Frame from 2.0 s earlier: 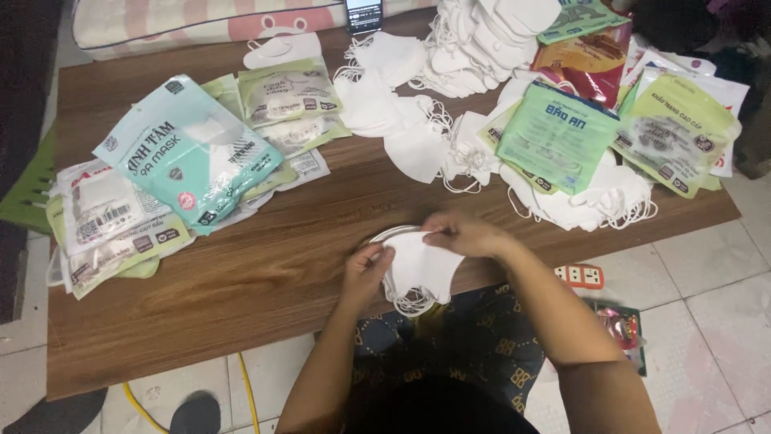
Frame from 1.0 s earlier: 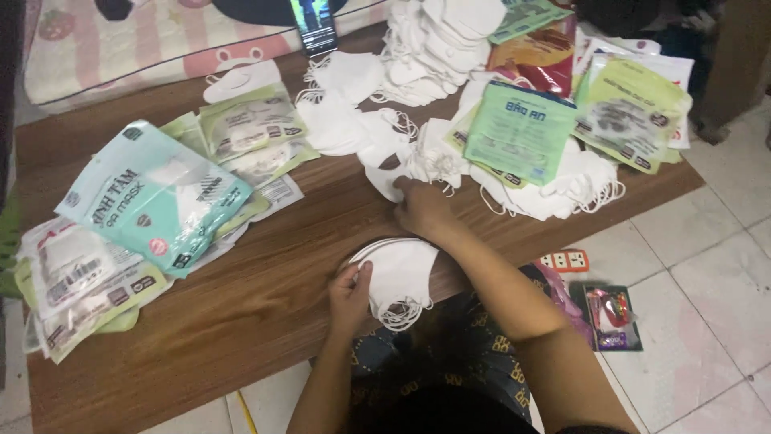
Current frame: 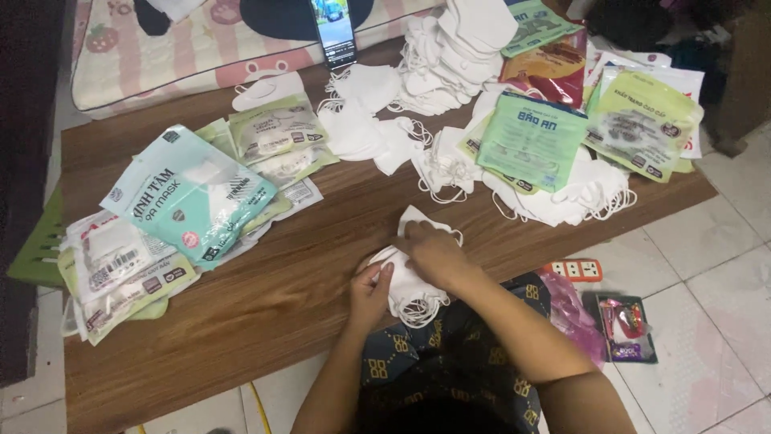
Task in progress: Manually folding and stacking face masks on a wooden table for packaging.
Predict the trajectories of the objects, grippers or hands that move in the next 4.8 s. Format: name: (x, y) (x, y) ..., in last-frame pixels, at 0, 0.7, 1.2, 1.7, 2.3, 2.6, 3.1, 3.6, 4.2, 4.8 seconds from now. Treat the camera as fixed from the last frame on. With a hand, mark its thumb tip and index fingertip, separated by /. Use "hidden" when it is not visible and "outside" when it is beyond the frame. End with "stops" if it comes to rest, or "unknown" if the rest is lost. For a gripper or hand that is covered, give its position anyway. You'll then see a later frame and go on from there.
stack of folded white masks: (407, 285) (378, 259) (391, 258) (396, 258) (392, 253) stops
white face mask: (420, 227) (412, 257) (389, 242) (395, 243) hidden hidden hidden hidden hidden hidden
bunch of white masks: (451, 160) (451, 160) (451, 160) (451, 160) (439, 153) (443, 110) (414, 147) (408, 143) (403, 94) (403, 94)
left hand: (390, 263)/(396, 259) (365, 239)/(367, 245) (363, 237)/(374, 246) (373, 237)/(382, 244) (361, 239)/(368, 238) stops
right hand: (408, 264)/(396, 249) (414, 242)/(412, 233) (399, 230)/(398, 226) (400, 235)/(400, 229) (444, 155)/(447, 143) (465, 128)/(468, 102) (442, 184)/(441, 169) (437, 190)/(448, 161) (437, 191)/(445, 169) (449, 174)/(457, 164)

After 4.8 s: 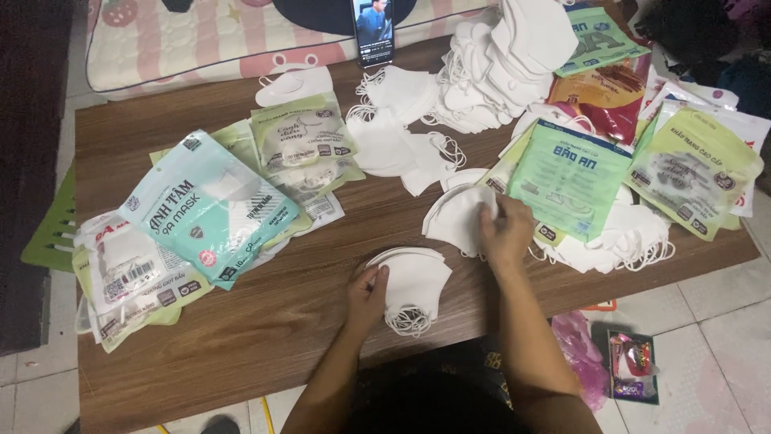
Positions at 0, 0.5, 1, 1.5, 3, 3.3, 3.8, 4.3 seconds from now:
stack of folded white masks: (414, 283) (416, 283) (416, 283) (411, 280) (407, 281) (407, 280) (411, 268) (406, 248)
white face mask: (465, 218) (435, 225) (433, 229) (454, 228) (406, 265) (406, 269) hidden hidden
small bunch of white masks: hidden hidden hidden hidden hidden hidden (469, 219) (490, 228)
left hand: (381, 265)/(389, 263) (380, 263)/(390, 261) (384, 261)/(394, 261) (381, 263)/(386, 262) (391, 272)/(390, 251) (387, 276)/(394, 264) (392, 267)/(398, 252) (387, 249)/(390, 234)
right hand: (483, 207)/(493, 198) (437, 236)/(443, 205) (449, 233)/(445, 212) (462, 222)/(466, 201) (419, 259)/(419, 243) (455, 220)/(454, 202) (456, 226)/(460, 193) (482, 216)/(493, 202)

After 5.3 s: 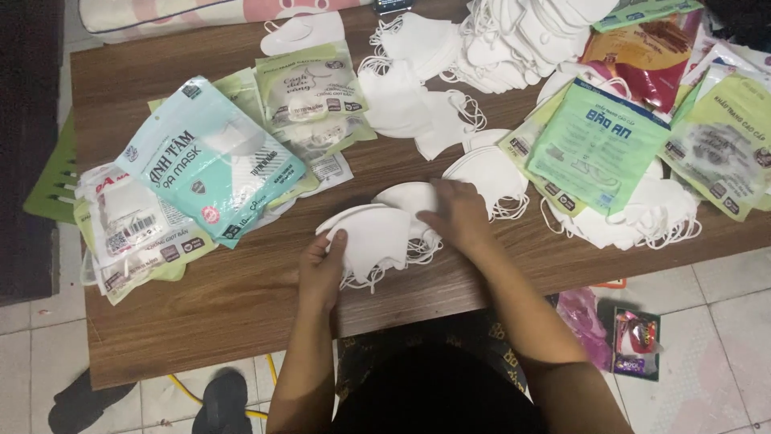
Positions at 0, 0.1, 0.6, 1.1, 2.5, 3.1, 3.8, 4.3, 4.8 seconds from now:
stack of folded white masks: (370, 239) (369, 239) (356, 237) (372, 243) (349, 232) (348, 235) (364, 239) (364, 237) (357, 234)
white face mask: hidden (413, 205) (433, 196) (388, 239) hidden hidden hidden hidden hidden
white face mask: hidden hidden hidden hidden (407, 209) (412, 219) (367, 238) hidden hidden
white face mask: hidden hidden hidden hidden hidden hidden hidden (409, 207) (431, 200)
left hand: (343, 231)/(350, 228) (341, 233)/(348, 227) (329, 234)/(334, 228) (356, 236)/(364, 229) (317, 229)/(324, 222) (328, 233)/(335, 226) (336, 236)/(339, 227) (334, 238)/(328, 217) (334, 241)/(335, 226)
right hand: (422, 214)/(432, 181) (423, 215)/(432, 182) (443, 198)/(456, 178) (395, 242)/(404, 219) (419, 211)/(423, 188) (428, 207)/(431, 198) (413, 216)/(423, 184) (415, 220)/(421, 199) (448, 203)/(460, 191)

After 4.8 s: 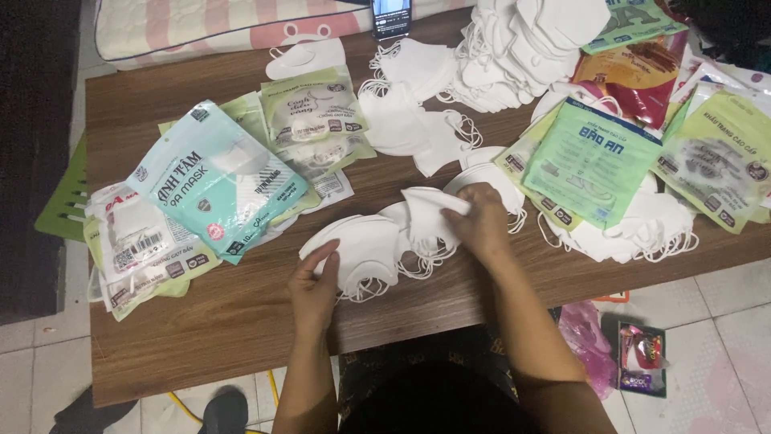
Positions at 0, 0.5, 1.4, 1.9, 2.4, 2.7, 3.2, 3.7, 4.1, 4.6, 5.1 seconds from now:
stack of folded white masks: (359, 250) (361, 246) (388, 254) (373, 254) (385, 264) (355, 262) (360, 263) (353, 258) (368, 256) (362, 265) (376, 283)
white face mask: (431, 216) (437, 222) (397, 253) hidden hidden hidden hidden hidden hidden hidden hidden
white face mask: hidden hidden hidden (425, 234) (393, 267) hidden hidden hidden hidden hidden hidden
white face mask: hidden hidden hidden hidden hidden hidden (408, 221) (423, 213) (388, 259) (367, 264) hidden
white face mask: hidden hidden hidden hidden hidden hidden hidden hidden hidden (408, 223) (434, 218)
left hand: (336, 256)/(337, 242) (337, 249)/(341, 238) (361, 246)/(373, 244) (348, 248)/(361, 248) (364, 260)/(368, 255) (328, 260)/(318, 246) (345, 269)/(335, 248) (337, 264)/(334, 251) (357, 259)/(356, 253) (325, 264)/(329, 260) (345, 278)/(347, 273)
right hand: (448, 218)/(460, 207) (452, 212)/(455, 194) (410, 239)/(415, 221) (442, 220)/(448, 211) (408, 238)/(410, 228) (421, 229)/(424, 201) (420, 232)/(426, 204) (448, 198)/(451, 192) (402, 243)/(401, 235) (421, 225)/(425, 199) (454, 208)/(462, 202)

